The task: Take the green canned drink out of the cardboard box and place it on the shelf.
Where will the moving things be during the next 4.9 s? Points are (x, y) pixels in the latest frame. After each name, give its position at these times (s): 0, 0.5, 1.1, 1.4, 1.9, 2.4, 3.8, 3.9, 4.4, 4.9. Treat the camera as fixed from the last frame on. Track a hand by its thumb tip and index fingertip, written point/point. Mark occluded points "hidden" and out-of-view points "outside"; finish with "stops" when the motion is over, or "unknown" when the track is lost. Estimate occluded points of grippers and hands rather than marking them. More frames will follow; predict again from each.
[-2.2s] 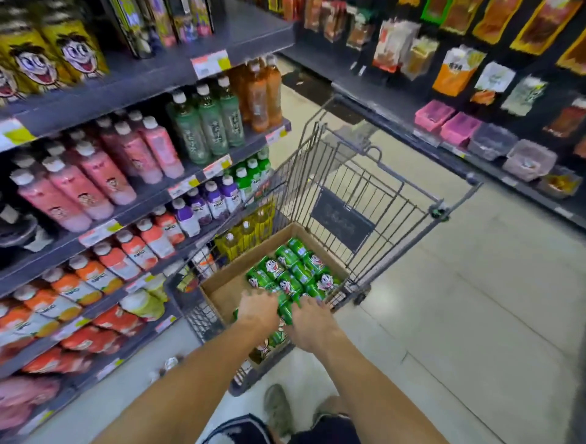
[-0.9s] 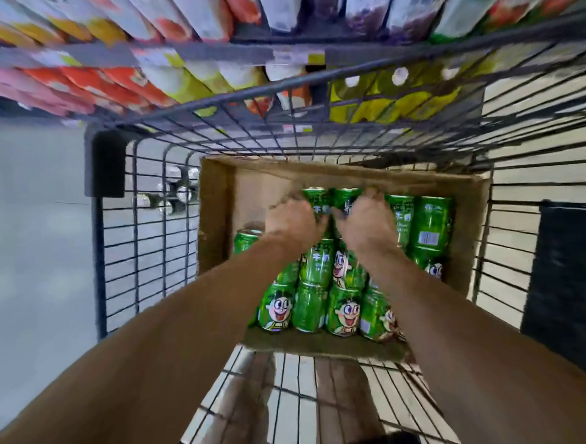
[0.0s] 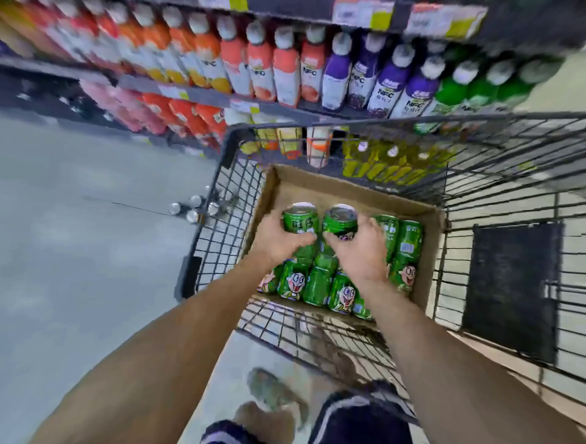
green cartoon drink can: (300, 228) (26, 283) hidden hidden hidden hidden outside outside outside outside
green cartoon drink can: (340, 229) (81, 272) hidden hidden hidden hidden outside outside outside outside
left hand: (315, 242)/(300, 222) (54, 313)/(10, 242) unknown
right hand: (325, 231)/(356, 214) (6, 294)/(108, 184) unknown

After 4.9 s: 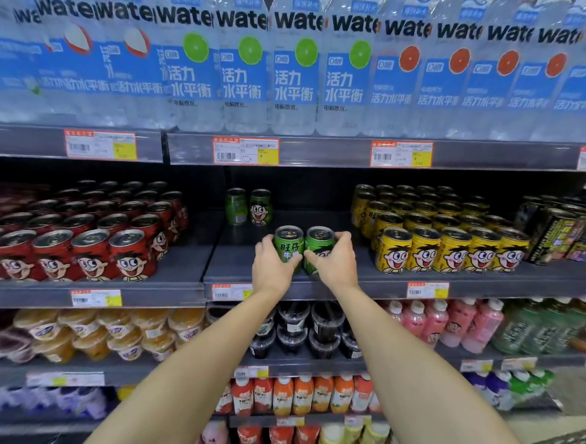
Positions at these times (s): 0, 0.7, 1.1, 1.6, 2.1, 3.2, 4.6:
green cartoon drink can: (288, 248) (283, 214) (284, 206) stops
green cartoon drink can: (319, 249) (319, 250) (319, 250) (319, 250) (319, 249) (316, 234) (306, 207)
left hand: (300, 253)/(273, 235) (290, 220)/(275, 213) (288, 211)/(270, 203) (288, 210)/(271, 201) (286, 238)/(267, 238) (276, 262)/(268, 260) (276, 265)/(267, 269)
right hand: (307, 252)/(331, 238) (306, 251)/(331, 237) (306, 252)/(332, 237) (307, 253)/(332, 237) (306, 252)/(332, 238) (307, 238)/(325, 220) (291, 221)/(312, 216)

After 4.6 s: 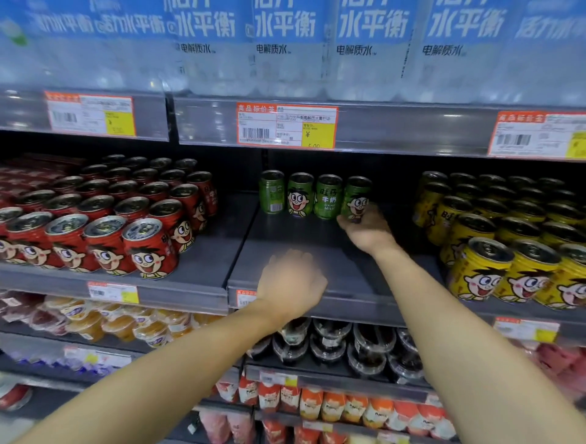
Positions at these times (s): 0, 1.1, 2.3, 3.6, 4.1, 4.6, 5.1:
left hand: (315, 273)/(303, 276) (323, 423)/(301, 362) outside outside outside outside outside
right hand: (337, 216)/(362, 209) outside/(385, 402) unknown

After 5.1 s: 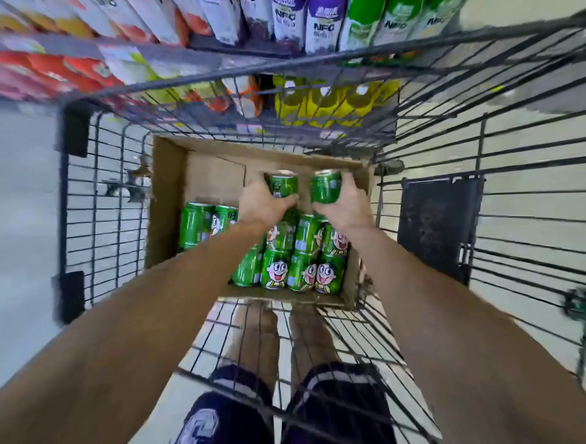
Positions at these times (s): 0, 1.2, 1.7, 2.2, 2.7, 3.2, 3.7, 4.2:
green cartoon drink can: (283, 189) outside outside hidden hidden hidden hidden hidden
green cartoon drink can: (325, 189) outside hidden hidden hidden hidden hidden hidden
left hand: (298, 197)/(269, 185) outside outside unknown
right hand: (310, 208)/(337, 182) outside unknown

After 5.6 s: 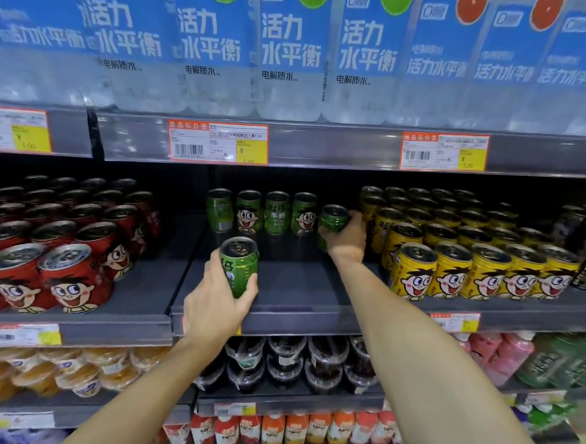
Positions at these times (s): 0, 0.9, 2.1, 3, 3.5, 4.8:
green cartoon drink can: (239, 265) (240, 266) (239, 263) (214, 224) (215, 221) (212, 229)
green cartoon drink can: (332, 225) (332, 212) stops
left hand: (251, 274)/(223, 251) (253, 274)/(222, 249) (255, 273)/(224, 250) (228, 233)/(201, 214) (227, 227)/(200, 211) (231, 307)/(220, 295)
right hand: (321, 228)/(345, 217) (318, 220)/(346, 208) (266, 303)/(294, 281) (264, 301)/(293, 278) (264, 301)/(292, 277) (274, 323)/(292, 283)

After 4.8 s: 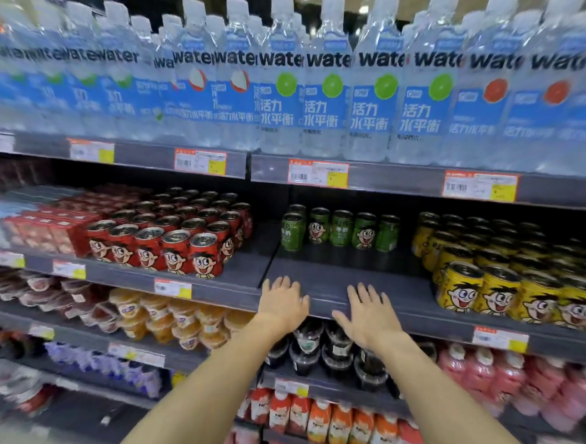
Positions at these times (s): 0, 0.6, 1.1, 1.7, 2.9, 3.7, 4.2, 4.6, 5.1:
left hand: (303, 291)/(294, 283) outside/(319, 409) outside outside outside outside outside outside outside
right hand: (335, 307)/(351, 281) outside outside unknown

